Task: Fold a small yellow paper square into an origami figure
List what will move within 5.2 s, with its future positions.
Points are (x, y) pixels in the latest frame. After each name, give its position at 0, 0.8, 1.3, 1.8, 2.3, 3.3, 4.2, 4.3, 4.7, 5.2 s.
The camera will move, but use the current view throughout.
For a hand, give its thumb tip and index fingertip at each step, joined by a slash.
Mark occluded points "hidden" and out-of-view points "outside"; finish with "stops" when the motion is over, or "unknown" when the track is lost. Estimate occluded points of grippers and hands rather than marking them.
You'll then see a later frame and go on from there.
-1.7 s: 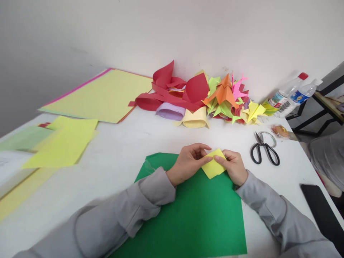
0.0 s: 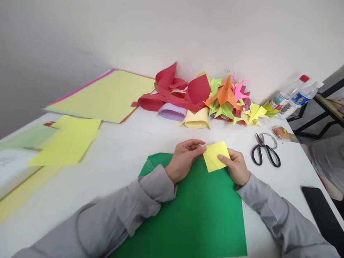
small folded yellow paper: (216, 156) (215, 149) (213, 163) (212, 166) (212, 171) (211, 173) (212, 174) (213, 174) stops
left hand: (208, 148)/(205, 145) (215, 155)/(212, 148) (213, 157)/(211, 152) (213, 158)/(210, 156) (209, 160)/(209, 158) (206, 160)/(206, 164) (207, 165)/(206, 168) (208, 170)/(208, 172) (207, 175)/(210, 172) (216, 189)/(214, 172)
right hand: (218, 156)/(215, 155) (214, 157)/(216, 162) (219, 159)/(222, 162) (215, 159)/(215, 158) (216, 160)/(214, 161) (219, 163)/(214, 166) (214, 165)/(217, 170) (215, 165)/(216, 169) (215, 167)/(217, 171) (221, 165)/(219, 165)

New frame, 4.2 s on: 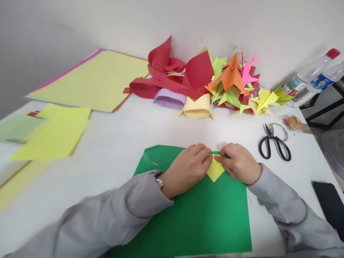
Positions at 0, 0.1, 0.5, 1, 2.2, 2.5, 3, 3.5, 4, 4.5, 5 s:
left hand: (210, 159)/(209, 161) (211, 165)/(211, 165) (210, 170)/(213, 165) (219, 183)/(217, 166) (219, 181)/(219, 170) (215, 178)/(219, 173) (218, 186)/(217, 173) (222, 192)/(219, 172) (221, 184)/(220, 173) (215, 178)/(218, 174) (215, 175)/(217, 171)
right hand: (218, 159)/(221, 164) (218, 159)/(220, 162) (218, 161)/(220, 164) (225, 159)/(223, 159) (224, 160)/(221, 162) (224, 160)/(221, 162) (226, 162)/(221, 162) (224, 162)/(222, 164) (226, 163)/(222, 164) (223, 166)/(219, 158) (223, 165)/(215, 157)

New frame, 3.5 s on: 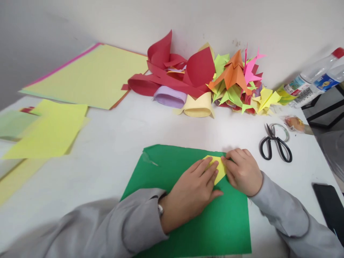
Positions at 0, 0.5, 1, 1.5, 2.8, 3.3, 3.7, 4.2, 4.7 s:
left hand: (222, 193)/(219, 173) (221, 185)/(220, 173) (215, 179)/(218, 175) (216, 176)/(217, 171) (215, 177)/(215, 165) (211, 178)/(217, 165) (211, 180)/(218, 166) (212, 177)/(219, 166) (216, 175)/(218, 164)
right hand: (225, 162)/(223, 165) (226, 164)/(222, 164) (224, 167)/(220, 158) (224, 165)/(216, 158) (223, 163)/(224, 166) (225, 163)/(228, 169) (226, 162)/(229, 172) (225, 161)/(230, 172) (220, 161)/(223, 160)

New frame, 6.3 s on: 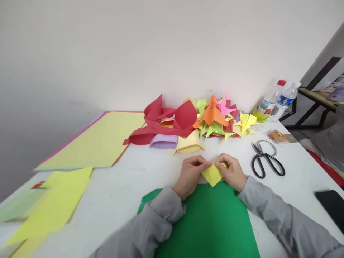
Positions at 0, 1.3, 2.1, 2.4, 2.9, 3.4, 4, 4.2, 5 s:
left hand: (213, 163)/(206, 168) (211, 160)/(209, 166) (214, 163)/(211, 168) (213, 163)/(209, 168) (216, 167)/(212, 172) (213, 164)/(205, 171) (211, 161)/(204, 170) (212, 161)/(205, 170) (212, 162)/(210, 166)
right hand: (213, 163)/(216, 166) (211, 167)/(215, 169) (213, 165)/(215, 170) (214, 161)/(222, 172) (214, 163)/(220, 173) (216, 159)/(222, 171) (216, 160)/(222, 172) (213, 164)/(217, 172) (210, 170)/(216, 170)

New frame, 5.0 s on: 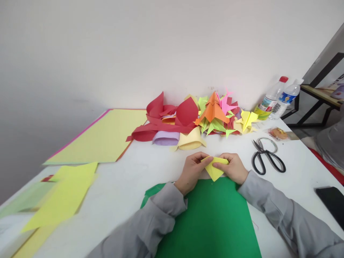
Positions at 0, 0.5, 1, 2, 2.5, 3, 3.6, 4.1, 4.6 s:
left hand: (213, 158)/(211, 162) (211, 155)/(208, 159) (213, 162)/(212, 154) (216, 160)/(212, 166) (213, 157)/(211, 162) (212, 159)/(210, 166) (213, 157)/(208, 167) (215, 159)/(210, 166) (217, 162)/(213, 167)
right hand: (211, 166)/(217, 166) (217, 157)/(217, 166) (220, 153)/(219, 163) (215, 160)/(216, 166) (216, 158)/(217, 162) (214, 160)/(216, 164) (216, 159)/(217, 166) (215, 159)/(218, 169) (216, 158)/(223, 170)

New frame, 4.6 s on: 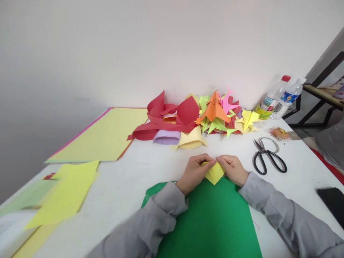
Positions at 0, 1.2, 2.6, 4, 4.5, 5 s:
small folded yellow paper: (214, 173) (214, 166) (213, 166) (214, 173) (215, 166) (214, 163)
left hand: (218, 161)/(214, 167) (215, 159)/(209, 164) (219, 167)/(212, 164) (217, 161)/(212, 161) (217, 161)/(213, 157) (221, 166)/(215, 160)
right hand: (217, 158)/(223, 170) (215, 161)/(219, 166) (217, 158)/(220, 167) (214, 162)/(218, 170) (218, 156)/(218, 164) (219, 154)/(219, 161)

